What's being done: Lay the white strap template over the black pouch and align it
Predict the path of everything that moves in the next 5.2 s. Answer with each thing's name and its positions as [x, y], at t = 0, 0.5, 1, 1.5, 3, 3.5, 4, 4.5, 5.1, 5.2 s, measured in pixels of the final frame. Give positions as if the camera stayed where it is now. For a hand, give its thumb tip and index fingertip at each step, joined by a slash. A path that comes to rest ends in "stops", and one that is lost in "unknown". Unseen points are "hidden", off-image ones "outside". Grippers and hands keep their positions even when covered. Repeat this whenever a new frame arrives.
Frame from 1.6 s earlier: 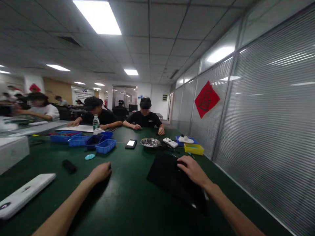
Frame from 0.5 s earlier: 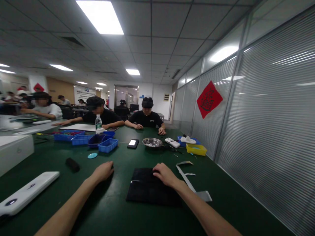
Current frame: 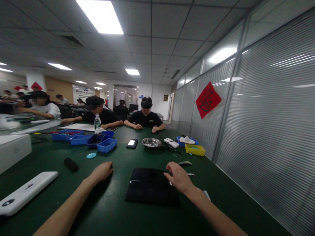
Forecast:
white strap template: [186, 177] [186, 177] [196, 170] [160, 168] [151, 190] stops
left hand: [112, 170]/[112, 168] [112, 170]/[111, 169] [112, 169]/[113, 167] [128, 155]/[136, 159] [137, 188]/[129, 193] [134, 190]/[131, 188] [140, 190]/[145, 193] stops
right hand: [166, 174]/[167, 172] [192, 193]/[195, 191] [204, 177]/[202, 178] [183, 177]/[180, 179] [172, 189]/[171, 188] [171, 191]/[171, 190] [166, 189]/[162, 190] [156, 195]/[145, 195] [160, 209]/[146, 201] [161, 211]/[146, 201]

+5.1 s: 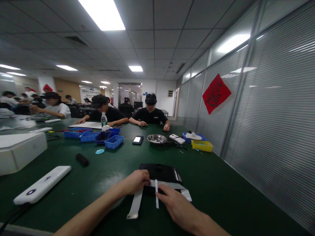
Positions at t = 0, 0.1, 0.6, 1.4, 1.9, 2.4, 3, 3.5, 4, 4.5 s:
black pouch: [158, 181] [158, 181] [158, 181] [158, 181] [158, 181] [158, 181] [158, 181] [158, 181] [163, 178] [223, 176]
white strap template: [157, 184] [157, 184] [156, 184] [157, 185] [157, 184] [157, 184] [157, 184] [157, 184] [159, 178] [214, 168]
left hand: [149, 182]/[152, 187] [149, 183]/[152, 187] [150, 183]/[154, 187] [146, 185]/[148, 186] [143, 184]/[146, 185] [142, 185]/[145, 186] [122, 163]/[122, 162] [122, 165]/[118, 163] stops
right hand: [167, 203]/[153, 194] [168, 204]/[153, 194] [167, 195]/[159, 192] [179, 189]/[175, 192] [179, 190]/[175, 192] [179, 189]/[175, 192] [171, 177]/[168, 173] [160, 171]/[159, 167] [165, 166]/[164, 165] [231, 170]/[232, 173]

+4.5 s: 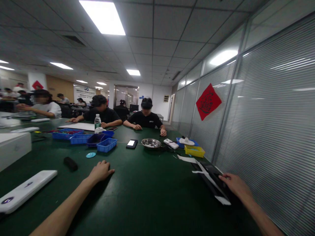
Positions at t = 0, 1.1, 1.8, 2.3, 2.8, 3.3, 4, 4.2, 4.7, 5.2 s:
black pouch: [213, 181] [229, 192] [228, 193] [226, 192] [229, 190] [219, 173] [149, 186] [147, 185] [146, 187] [144, 189]
white strap template: [205, 173] [217, 185] [210, 179] [192, 188] stops
right hand: [220, 175]/[221, 179] [234, 200]/[240, 204] [215, 184]/[211, 180] [228, 183]/[229, 182] [240, 184]/[244, 192] [227, 169]/[228, 170] [151, 172]/[149, 171] [149, 173]/[148, 171] [147, 174]/[146, 173] [146, 177]/[145, 175]

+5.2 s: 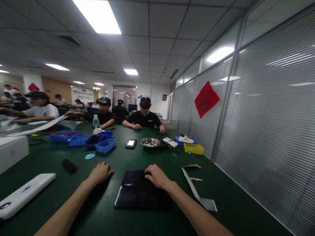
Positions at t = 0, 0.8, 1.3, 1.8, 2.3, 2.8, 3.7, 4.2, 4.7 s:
white strap template: [191, 184] [191, 184] [191, 184] [192, 185] [167, 167] [146, 185] [145, 189] stops
left hand: [113, 170]/[109, 168] [126, 189]/[130, 169] [128, 185]/[131, 170] [131, 182]/[132, 169] [130, 174]/[131, 165] [135, 184]/[136, 182] [133, 189]/[134, 186] [132, 188]/[133, 186] [135, 190]/[144, 192]
right hand: [145, 176]/[145, 175] [147, 179]/[144, 173] [191, 196]/[194, 188] [200, 199]/[198, 199] [194, 174]/[190, 176] [170, 183]/[169, 186] [168, 188]/[166, 189] stops

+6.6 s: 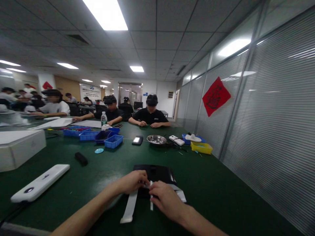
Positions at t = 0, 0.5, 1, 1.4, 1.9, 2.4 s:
left hand: [144, 186]/[150, 188] [142, 186]/[151, 187] [135, 186]/[144, 188] [136, 186]/[141, 188] [136, 186]/[140, 186] [122, 166]/[123, 161]
right hand: [152, 199]/[148, 197] [165, 187]/[164, 193] [177, 191]/[170, 193] [175, 190]/[170, 193] [171, 188]/[169, 188] [156, 171]/[154, 168]

